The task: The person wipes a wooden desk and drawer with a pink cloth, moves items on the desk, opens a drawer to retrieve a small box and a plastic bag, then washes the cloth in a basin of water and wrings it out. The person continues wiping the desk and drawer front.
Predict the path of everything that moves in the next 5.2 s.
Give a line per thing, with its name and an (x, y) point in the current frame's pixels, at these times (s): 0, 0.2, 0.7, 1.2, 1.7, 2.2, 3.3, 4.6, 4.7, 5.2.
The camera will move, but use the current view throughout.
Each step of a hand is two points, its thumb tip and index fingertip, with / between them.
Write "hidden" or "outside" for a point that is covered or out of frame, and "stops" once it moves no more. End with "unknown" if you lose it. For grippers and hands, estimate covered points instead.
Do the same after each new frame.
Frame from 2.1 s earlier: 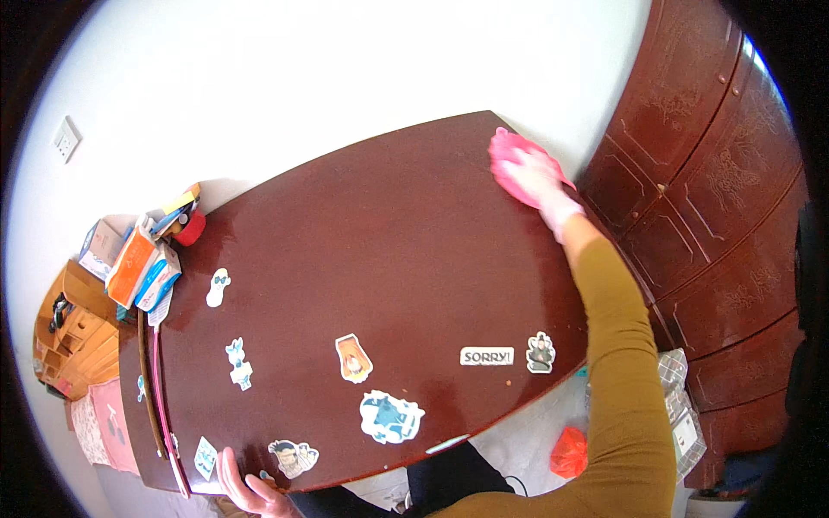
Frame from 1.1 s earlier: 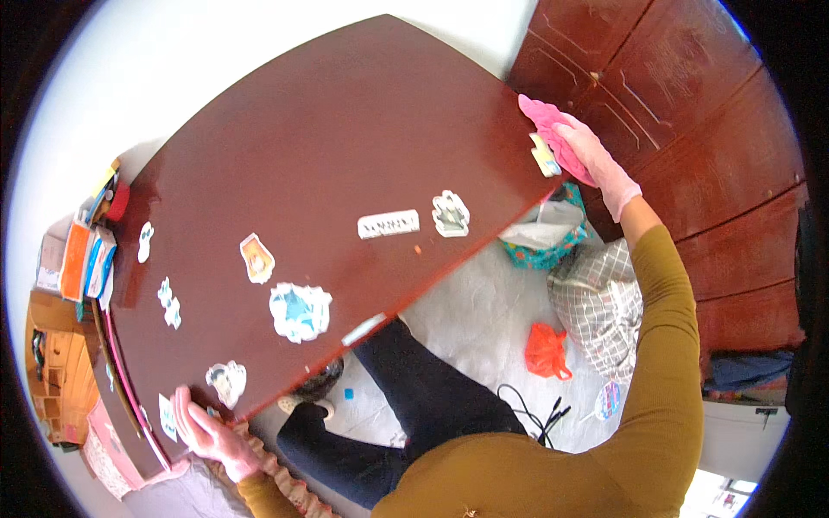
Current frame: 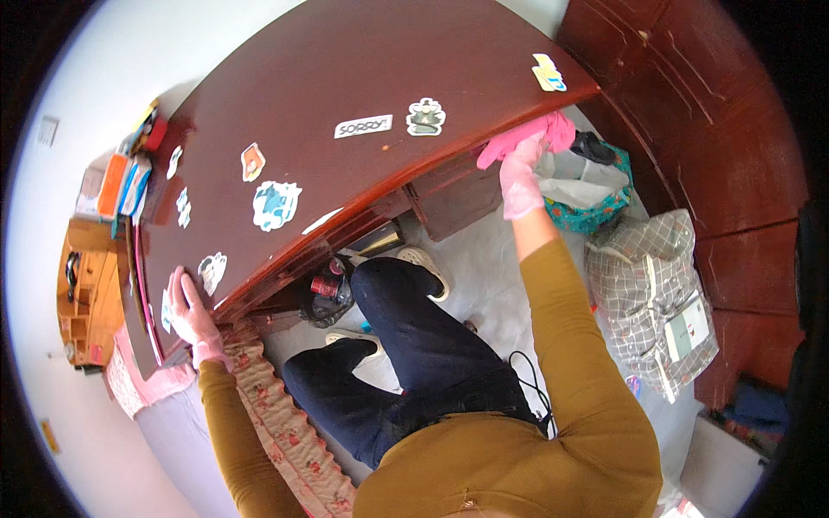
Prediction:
pink cloth: (528, 136) (480, 176) (347, 245) (351, 249) (374, 245) (404, 339) (241, 348) (333, 329) (322, 318) (369, 406)
wide wooden desk drawer: (324, 249) (324, 249) (324, 249) (324, 249) (317, 242) (345, 292) (336, 284) (296, 320) (295, 317) (345, 394)
left hand: (184, 281)/(178, 272) (189, 266)/(183, 258) (196, 258)/(185, 251) (240, 325)/(257, 312) (251, 296)/(284, 262) (279, 348)/(304, 310) (290, 372)/(292, 318) (287, 340)/(239, 328) (295, 331)/(262, 323) (342, 404)/(317, 403)
right hand: (534, 125)/(526, 123) (468, 160)/(457, 161) (305, 238)/(305, 243) (353, 229)/(341, 245) (378, 223)/(366, 222) (411, 329)/(392, 315) (267, 365)/(248, 360) (346, 323)/(321, 306) (339, 318)/(317, 290) (388, 407)/(363, 388)

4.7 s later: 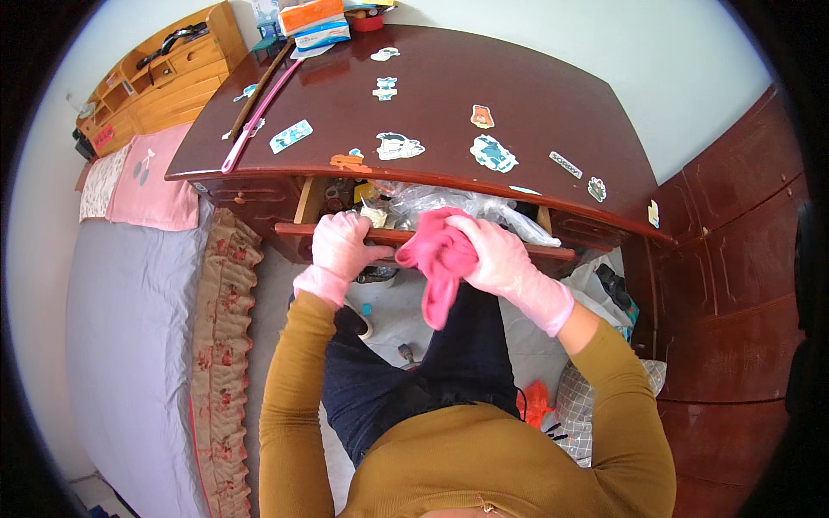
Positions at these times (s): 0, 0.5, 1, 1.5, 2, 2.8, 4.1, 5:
pink cloth: (438, 256) (427, 351) (429, 386) (412, 341) (534, 352) (598, 288) (584, 141) (584, 141)
wide wooden desk drawer: (404, 242) (397, 334) (420, 339) (421, 324) (425, 330) (431, 358) stops
small black box with gold logo: hidden (447, 215) (447, 215) (447, 215) (447, 215) (447, 215) (420, 248) (473, 210)
left hand: (384, 254)/(364, 226) (377, 344)/(359, 328) (376, 346)/(360, 330) (376, 331)/(356, 314) (382, 335)/(364, 319) (376, 368)/(365, 352) (413, 280)/(392, 227) (455, 235)/(431, 177)
right hand: (455, 265)/(457, 233) (440, 362)/(443, 330) (443, 396)/(433, 385) (431, 356)/(417, 341) (556, 358)/(552, 354) (619, 285)/(619, 254) (438, 276)/(440, 224) (483, 248)/(468, 234)

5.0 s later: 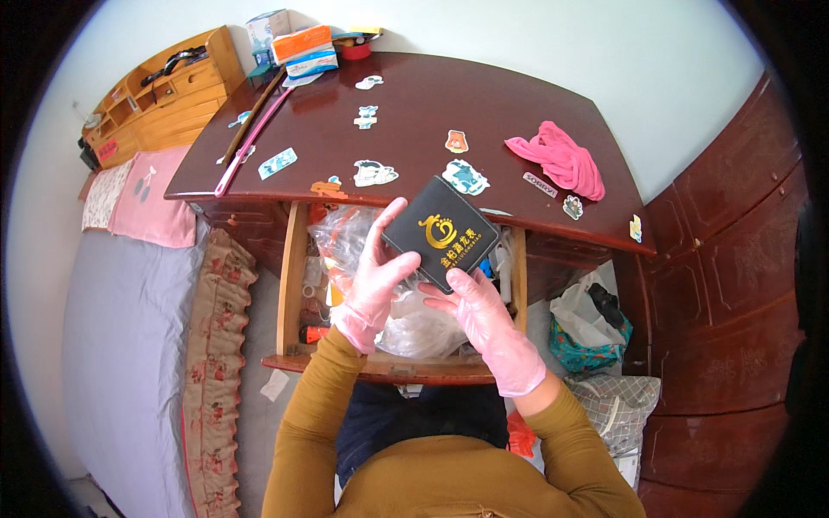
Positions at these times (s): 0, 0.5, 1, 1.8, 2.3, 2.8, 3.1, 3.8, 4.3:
small black box with gold logo: (442, 233) (442, 245) (520, 207) (485, 118) stops
knotted white plastic bag: (422, 326) (422, 326) (422, 326) (437, 336) (427, 286) (447, 250) (456, 179) (399, 112) (399, 112)
clear plastic bag with orange hoop: (343, 240) (343, 240) (343, 240) (343, 240) (364, 253) (354, 239) (368, 252) (374, 262) (364, 257)
left hand: (422, 257)/(403, 202) (419, 259)/(414, 204) (389, 265)/(384, 224) (415, 366)/(414, 364) (325, 287)/(323, 286) (378, 296)/(356, 256) (382, 300)/(366, 273) (395, 348)/(394, 341) (332, 309)/(324, 293)
right hand: (451, 269)/(442, 256) (463, 285)/(455, 258) (543, 234)/(541, 211) (471, 359)/(463, 335) (445, 269)/(442, 265) (494, 186)/(466, 177) (502, 75)/(472, 77) (450, 171)/(427, 151) (421, 214)/(410, 218)

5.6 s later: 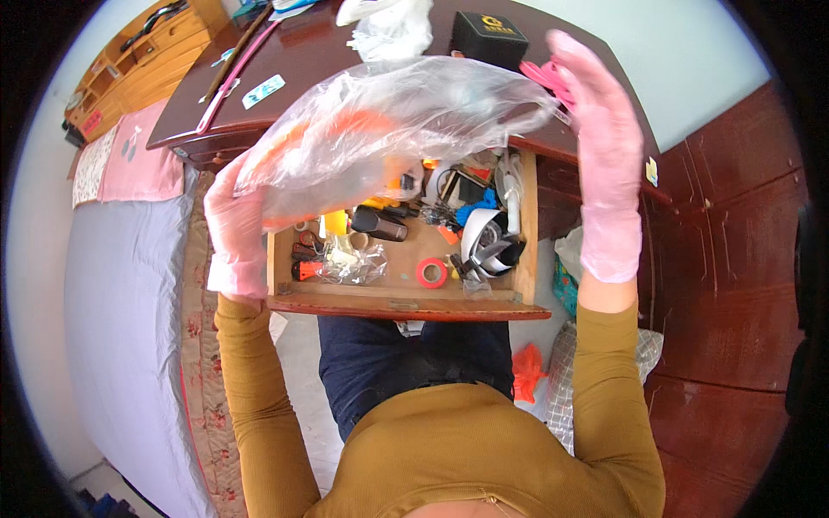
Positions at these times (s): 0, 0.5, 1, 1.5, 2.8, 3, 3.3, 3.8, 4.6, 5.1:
small black box with gold logo: (488, 39) (488, 39) (488, 39) (488, 39) (488, 39) (488, 39) (488, 39) (488, 39) (476, 30) (363, 256)
knotted white plastic bag: (391, 28) (391, 28) (391, 28) (391, 28) (391, 28) (391, 28) (389, 26) (390, 88) (461, 240) (468, 150)
clear plastic bag with orange hoop: (369, 136) (321, 171) (297, 208) (346, 205) (366, 191) (382, 190) (377, 191) (365, 175) stops
left hand: (266, 184)/(260, 150) (216, 188)/(212, 165) (228, 244)/(222, 222) (366, 310)/(347, 282) (407, 231)/(399, 159) (383, 230)/(375, 167) (387, 230)/(378, 177) (374, 246)/(301, 166) (453, 294)/(457, 259) (354, 325)/(307, 283)
right hand: (559, 110)/(562, 46) (450, 160)/(435, 151) (343, 265)/(340, 235) (319, 269)/(312, 258) (416, 165)/(403, 167) (432, 173)/(439, 159) (401, 7)/outside (412, 10)/(382, 12) (461, 46)/(503, 18) (398, 276)/(368, 233)

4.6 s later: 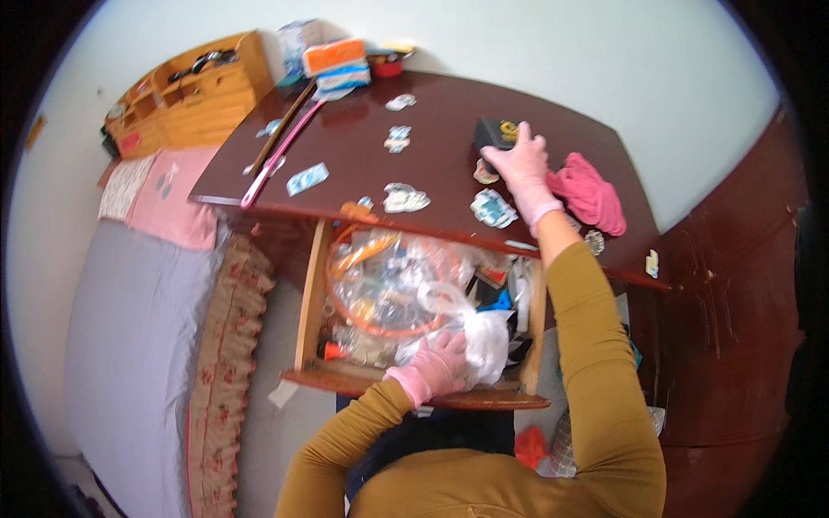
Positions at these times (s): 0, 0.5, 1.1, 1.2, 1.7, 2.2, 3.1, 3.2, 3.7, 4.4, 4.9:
pink cloth: (589, 193) (589, 193) (589, 193) (589, 193) (589, 193) (589, 193) (589, 193) (589, 193) (589, 193) (512, 203) (615, 230)
wide wooden desk drawer: (438, 398) (438, 398) (423, 397) (428, 392) (439, 260) (431, 249) (420, 257) (422, 266) (412, 287) (462, 267) (392, 250)
small black box with gold logo: (500, 136) (387, 347) (382, 339) (382, 339) (382, 339) (382, 339) (382, 339) (382, 339) (382, 339) hidden hidden
knotted white plastic bag: (474, 337) (486, 260) (486, 260) (486, 260) (486, 260) (486, 260) (486, 260) (486, 260) (458, 261) hidden hidden
left hand: (463, 384)/(469, 352) (370, 404)/(333, 363) (370, 395)/(325, 365) (369, 393)/(317, 361) (381, 254)/(357, 205) (387, 244)/(384, 192) (378, 256)/(408, 261) (376, 270)/(403, 270) (385, 290)/(400, 284) (401, 235)/(418, 244) (333, 210)/(335, 188)
right hand: (486, 154)/(525, 124) (416, 366)/(393, 327) (501, 410)/(526, 384) (509, 406)/(533, 377) (514, 280)/(552, 241) (582, 245)/(594, 225) (495, 309)/(491, 298) (498, 314)/(495, 299) (462, 268)/(461, 260) (471, 230)/(471, 208) (587, 228)/(589, 222)

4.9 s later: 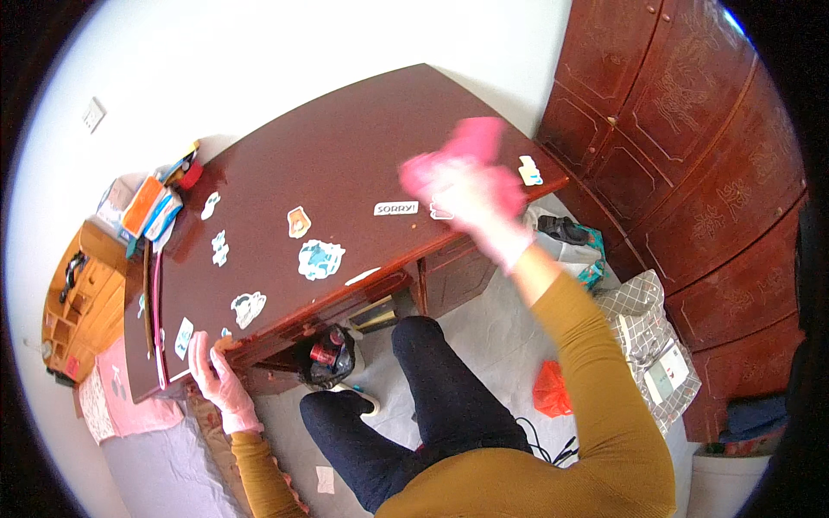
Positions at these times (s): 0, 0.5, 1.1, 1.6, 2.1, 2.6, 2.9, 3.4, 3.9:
pink cloth: (464, 168) (414, 131) (214, 297) (394, 82) (469, 105) (190, 308) (284, 301) (541, 175) (266, 320)
left hand: (213, 352)/(200, 336) (213, 331)/(190, 312) (223, 337)/(185, 316) (211, 333)/(192, 318) (231, 329)/(194, 310) (233, 405)/(203, 402) (263, 475)/(241, 475) outside (274, 478)/(254, 469)
right hand: (431, 193)/(432, 183) (413, 142)/(409, 129) (214, 326)/(211, 322) (386, 86)/(386, 83) (429, 115)/(429, 106) (192, 339)/(185, 331) (308, 332)/(294, 329) (539, 197)/(530, 187) (314, 329)/(290, 327)

